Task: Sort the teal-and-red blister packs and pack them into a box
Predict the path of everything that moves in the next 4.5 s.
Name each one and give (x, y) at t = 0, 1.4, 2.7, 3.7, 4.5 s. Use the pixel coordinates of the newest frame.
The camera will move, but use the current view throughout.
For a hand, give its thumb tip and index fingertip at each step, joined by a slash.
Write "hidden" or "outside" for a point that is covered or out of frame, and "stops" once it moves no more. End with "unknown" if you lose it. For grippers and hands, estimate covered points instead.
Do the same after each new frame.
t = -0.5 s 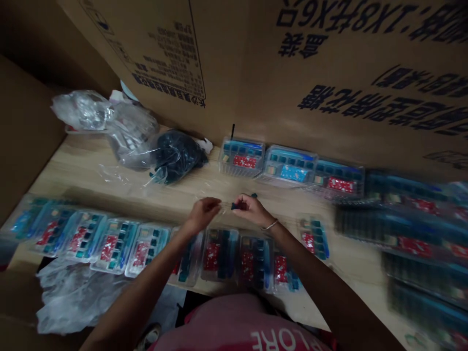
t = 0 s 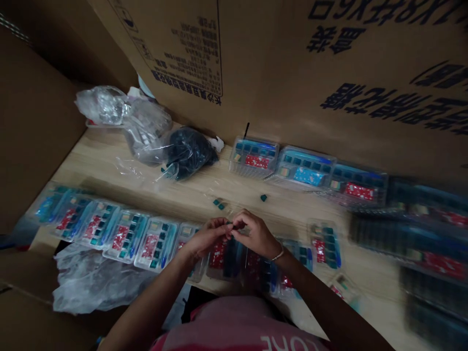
small teal square piece: (230, 227) (225, 213) hidden hidden hidden
left hand: (234, 227)/(232, 232) (228, 216)/(224, 212) unknown
right hand: (234, 231)/(235, 230) (227, 217)/(227, 210) (216, 202)/(214, 203) (204, 215)/(205, 210) (210, 218)/(215, 217)

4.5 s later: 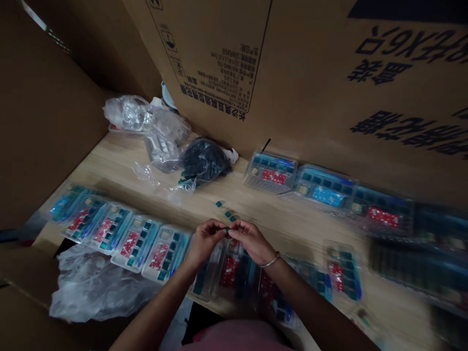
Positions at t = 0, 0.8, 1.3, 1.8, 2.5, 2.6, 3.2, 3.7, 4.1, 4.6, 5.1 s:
clear strip of teal squares: hidden hidden (228, 213) (257, 217) outside outside outside outside outside outside hidden
small dark teal square piece: (227, 231) (217, 205) hidden hidden hidden hidden hidden hidden hidden hidden hidden
left hand: (228, 232)/(225, 230) (212, 212)/(216, 212) (214, 207)/(214, 206) (249, 209)/(242, 201) outside/(357, 334) outside outside outside/(414, 346) outside/(377, 331) outside/(366, 331) outside/(370, 340)
right hand: (228, 232)/(231, 231) (224, 210)/(221, 210) (247, 209)/(243, 207) (272, 213)/(273, 209) outside/(370, 321) outside/(382, 333) outside outside outside outside/(394, 350) outside/(387, 343)

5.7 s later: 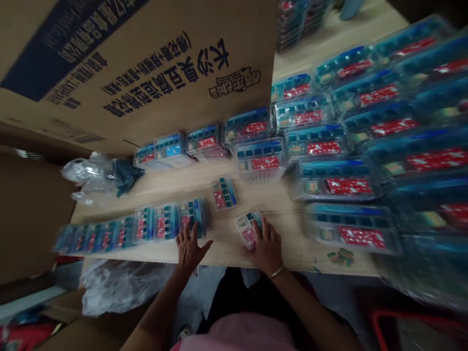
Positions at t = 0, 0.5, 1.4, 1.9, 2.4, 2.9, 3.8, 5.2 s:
single teal-and-red blister pack: (223, 193) (223, 193) (223, 193) (223, 193) (223, 193) (223, 193) (224, 198) (231, 213)
teal-and-red blister pack: (250, 229) (236, 235) (188, 221) (190, 224) (182, 228) (160, 239) (163, 227) (163, 227)
stack of teal-and-red blister packs: (191, 217) (191, 217) (169, 224) (170, 227) (163, 230) (142, 238) (143, 233) (143, 233)
stack of teal-and-red blister packs: (165, 221) (166, 224) (147, 224) (147, 229) (141, 235) (121, 240) (123, 234) (123, 234)
stack of teal-and-red blister packs: (143, 224) (143, 224) (118, 236) (116, 240) (115, 241) (96, 245) (93, 241) (93, 241)
stack of teal-and-red blister packs: (124, 232) (124, 232) (101, 239) (98, 244) (97, 247) (80, 248) (80, 242) (80, 242)
stack of teal-and-red blister packs: (108, 235) (108, 235) (78, 243) (71, 251) (69, 253) (53, 254) (61, 244) (61, 244)
stack of teal-and-red blister packs: (94, 238) (94, 238) (63, 244) (52, 254) (51, 257) (38, 256) hidden hidden
stack of teal-and-red blister packs: (80, 239) (80, 239) (50, 246) (38, 256) (36, 260) (24, 258) hidden hidden
stack of teal-and-red blister packs: (69, 239) (69, 239) (44, 244) (36, 253) (37, 256) (31, 254) hidden hidden
left hand: (208, 238)/(195, 222) (187, 228)/(178, 218) (157, 220)/(143, 214) (154, 233)/(142, 225) (135, 242)/(124, 238) (115, 247)/(107, 242) (170, 249)/(176, 238) (230, 211)/(221, 209)
right hand: (245, 245)/(254, 222) (232, 248)/(237, 222) (186, 228)/(192, 210) (181, 228)/(190, 220) (176, 232)/(184, 226) (154, 243)/(165, 232) (212, 215)/(221, 199) (267, 254)/(260, 237)

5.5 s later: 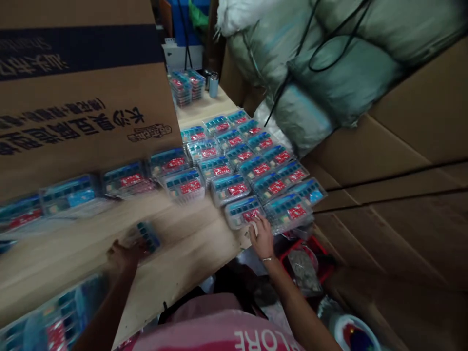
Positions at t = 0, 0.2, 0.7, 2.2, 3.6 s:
teal-and-red blister pack: (77, 314) (77, 314) (77, 314) (55, 336) (113, 302)
stack of teal-and-red blister packs: (244, 213) (242, 211) (242, 211) (111, 305) hidden
left hand: (142, 235)/(127, 233) (197, 225)/(189, 218) (239, 218)/(229, 211) (100, 321)/(70, 319) (216, 208)/(210, 203)
right hand: (251, 226)/(248, 217) (251, 216)/(251, 206) (249, 217)/(250, 206) (106, 326)/(125, 306) (239, 197)/(244, 188)

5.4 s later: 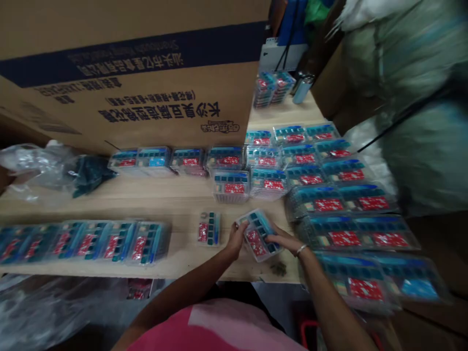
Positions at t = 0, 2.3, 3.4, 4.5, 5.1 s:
stack of teal-and-red blister packs: (260, 235) (178, 267) (169, 248) (173, 245) (170, 248)
left hand: (246, 222)/(244, 222) (175, 283)/(179, 269) (165, 267)/(163, 252) (168, 269)/(161, 250) (169, 268)/(158, 251)

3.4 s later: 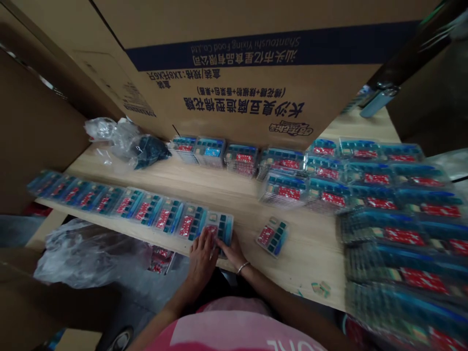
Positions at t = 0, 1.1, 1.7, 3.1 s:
left hand: (214, 248)/(213, 233) (215, 250)/(210, 231) (218, 250)/(210, 231) (226, 242)/(218, 224)
right hand: (218, 238)/(223, 230) (222, 243)/(227, 234) (224, 242)/(229, 240) (280, 236)/(296, 232)

